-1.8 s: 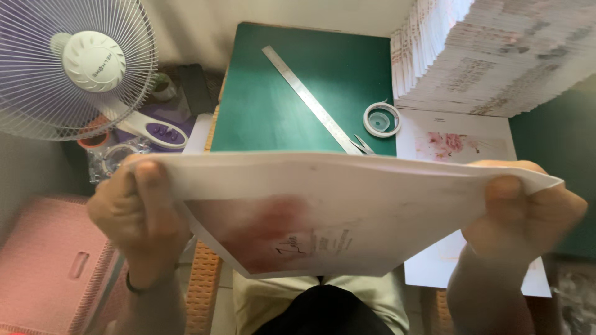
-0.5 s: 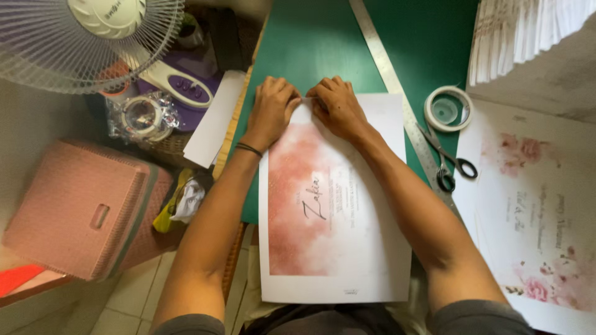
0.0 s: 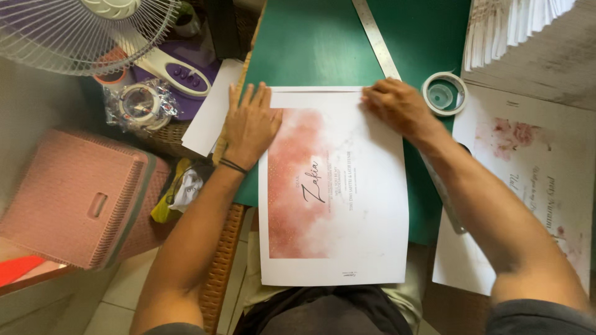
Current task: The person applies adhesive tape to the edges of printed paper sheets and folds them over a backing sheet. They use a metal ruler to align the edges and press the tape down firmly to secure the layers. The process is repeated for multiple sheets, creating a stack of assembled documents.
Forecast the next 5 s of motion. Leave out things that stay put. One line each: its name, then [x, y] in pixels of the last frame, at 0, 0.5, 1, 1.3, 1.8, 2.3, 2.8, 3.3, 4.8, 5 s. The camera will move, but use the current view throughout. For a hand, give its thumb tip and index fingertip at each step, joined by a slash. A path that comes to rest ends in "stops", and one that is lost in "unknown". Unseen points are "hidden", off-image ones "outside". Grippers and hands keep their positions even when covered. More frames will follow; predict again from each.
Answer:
white paper sheet with pink watercolor 'Zakia' print: [332, 184] [332, 179] [328, 175] [327, 176] [331, 176] [328, 180] [327, 184] [327, 186] [318, 166] [327, 169]
left hand: [281, 110]/[267, 85] [270, 118]/[257, 94] [283, 122]/[257, 96] [282, 123]/[258, 96] [275, 127]/[260, 101] [285, 127]/[259, 101] [284, 116]/[266, 100] [282, 114]/[283, 91] [264, 102]/[260, 86] [270, 107]/[263, 91]
right hand: [363, 101]/[367, 94] [278, 106]/[266, 88] [252, 74]/[253, 70] [258, 82]/[265, 77] [262, 75]/[266, 73] [510, 173]/[521, 162] [487, 158]/[503, 137] [292, 109]/[291, 102] [377, 103]/[394, 70] [348, 65]/[354, 44]

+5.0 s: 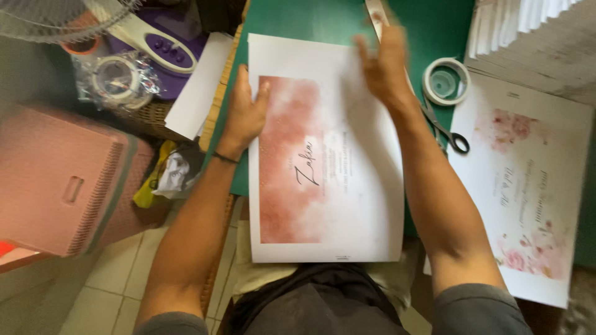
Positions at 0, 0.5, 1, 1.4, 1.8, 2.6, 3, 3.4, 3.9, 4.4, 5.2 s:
thin white tape backing strip: hidden hidden hidden hidden hidden hidden hidden [330, 59] [331, 59] [460, 73] hidden
left hand: [267, 83]/[260, 64] [302, 65]/[300, 58] [268, 89]/[258, 65] [271, 95]/[254, 67] [277, 100]/[255, 71] [283, 102]/[256, 71] [282, 101]/[257, 71] [280, 100]/[257, 73] [270, 103]/[258, 75] [283, 103]/[257, 73] [279, 98]/[258, 70]
right hand: [360, 40]/[370, 14] [317, 65]/[314, 57] [362, 77]/[369, 80] [323, 89]/[324, 78] [257, 47]/[258, 46] [254, 63]/[256, 56] [260, 59]/[262, 57] [261, 49]/[263, 53] [266, 46]/[268, 44] [420, 108]/[422, 94] [514, 208]/[524, 200]

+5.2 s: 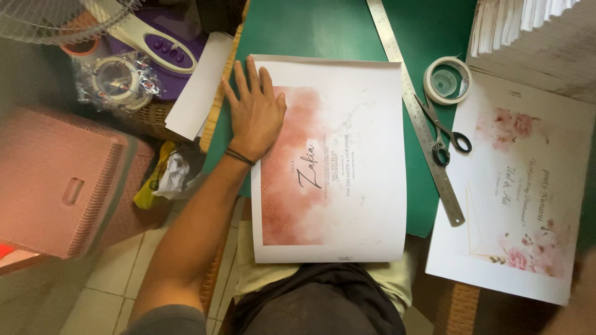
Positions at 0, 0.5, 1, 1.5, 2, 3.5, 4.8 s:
white paper sheet with pink watercolor 'Zakia' print: [328, 161] [329, 164] [327, 164] [323, 166] [325, 162] [306, 110] hidden
long metal ruler: [410, 100] [410, 100] [410, 100] [410, 100] [410, 100] [327, 116] [337, 124]
left hand: [283, 96]/[261, 68] [282, 98]/[261, 70] [282, 102]/[261, 73] [300, 84]/[305, 65] [286, 96]/[263, 68] [324, 64]/[299, 21] unknown
right hand: [517, 202]/[526, 194] [331, 71]/[318, 48] [330, 72]/[317, 49] [316, 91]/[312, 80] [361, 98]/[386, 79] [336, 226]/[347, 185] [332, 221]/[350, 180]

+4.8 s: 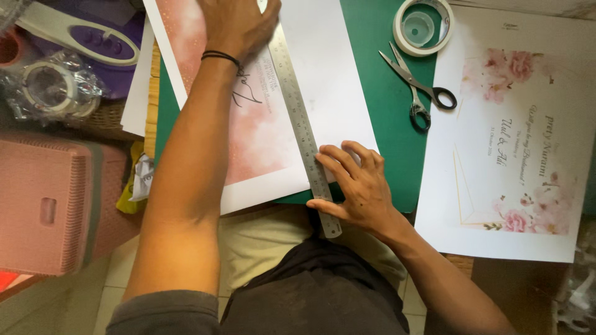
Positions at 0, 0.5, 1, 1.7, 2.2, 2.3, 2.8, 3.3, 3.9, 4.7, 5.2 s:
white paper sheet with pink watercolor 'Zakia' print: hidden hidden [268, 84] [273, 90] [275, 84] [268, 83] [281, 85] [280, 82] [280, 86] [251, 88] [248, 89]
long metal ruler: [292, 97] [310, 98] [300, 106] [278, 97] [274, 93] [273, 98] [278, 120] [382, 78] [373, 205] [282, 115] [263, 102]
small round clear plastic lid: [418, 29] [418, 29] [418, 29] [418, 29] [418, 29] [418, 29] [418, 29] [418, 29] [418, 29] [429, 28] [400, 102]
right hand: [306, 206]/[321, 157] [305, 210]/[318, 157] [313, 199]/[321, 160] [430, 127]/[354, 121] unknown

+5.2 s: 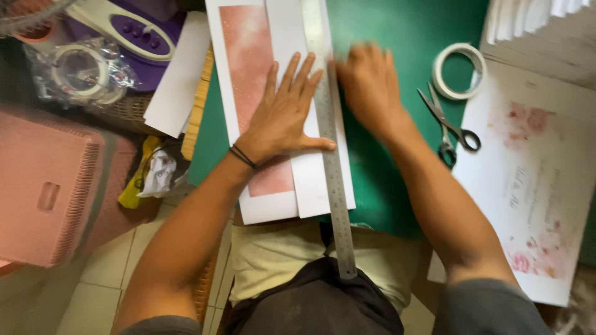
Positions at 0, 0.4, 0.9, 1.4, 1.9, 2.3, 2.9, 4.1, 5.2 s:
white paper sheet with pink watercolor 'Zakia' print: [281, 107] [282, 106] [282, 108] [277, 106] [383, 190] [282, 137] [285, 116] [282, 114] [287, 115]
long metal ruler: [328, 130] [328, 132] [330, 134] [380, 122] [381, 113] [381, 107] [331, 120] [336, 126] [336, 130]
small round clear plastic lid: [422, 133] [397, 182] [363, 247] [426, 146] stops
left hand: [336, 149]/[321, 71] [336, 154]/[316, 67] [335, 160]/[323, 71] [334, 219]/[343, 156] [386, 108]/[371, 60] [273, 54]/[245, 11] [323, 44]/outside [334, 50]/[312, 21] [331, 139]/[320, 43]

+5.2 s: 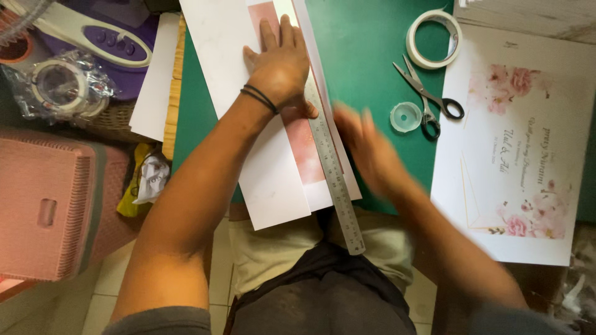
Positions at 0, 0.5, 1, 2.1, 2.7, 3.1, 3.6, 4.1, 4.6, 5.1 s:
white paper sheet with pink watercolor 'Zakia' print: [268, 104] [275, 107] [278, 101] [268, 102] [265, 102] [266, 108] [265, 116] [532, 167] [570, 177] outside
long metal ruler: [317, 114] [321, 118] [324, 104] [316, 120] [316, 120] [331, 125] [373, 115] stops
small round clear plastic lid: [406, 117] [406, 117] [406, 117] [348, 139] [370, 174] [385, 199] [433, 146] stops
left hand: [315, 123]/[293, 27] [314, 123]/[298, 34] [323, 114]/[297, 31] [326, 147]/[308, 64] [322, 147]/[289, 53] [332, 145]/[314, 62] [272, 220]/[270, 167] [288, 234]/[243, 192] [281, 206]/[257, 208] [287, 211]/[256, 216]
right hand: [368, 114]/[334, 110] [337, 45]/[317, 28] [356, 237]/[342, 222] [357, 161]/[338, 149] [306, 18]/[312, 19] [387, 207]/[383, 187] [346, 259]/[334, 236] [458, 284]/[436, 289] [508, 266]/[483, 286] [438, 254]/[422, 222]

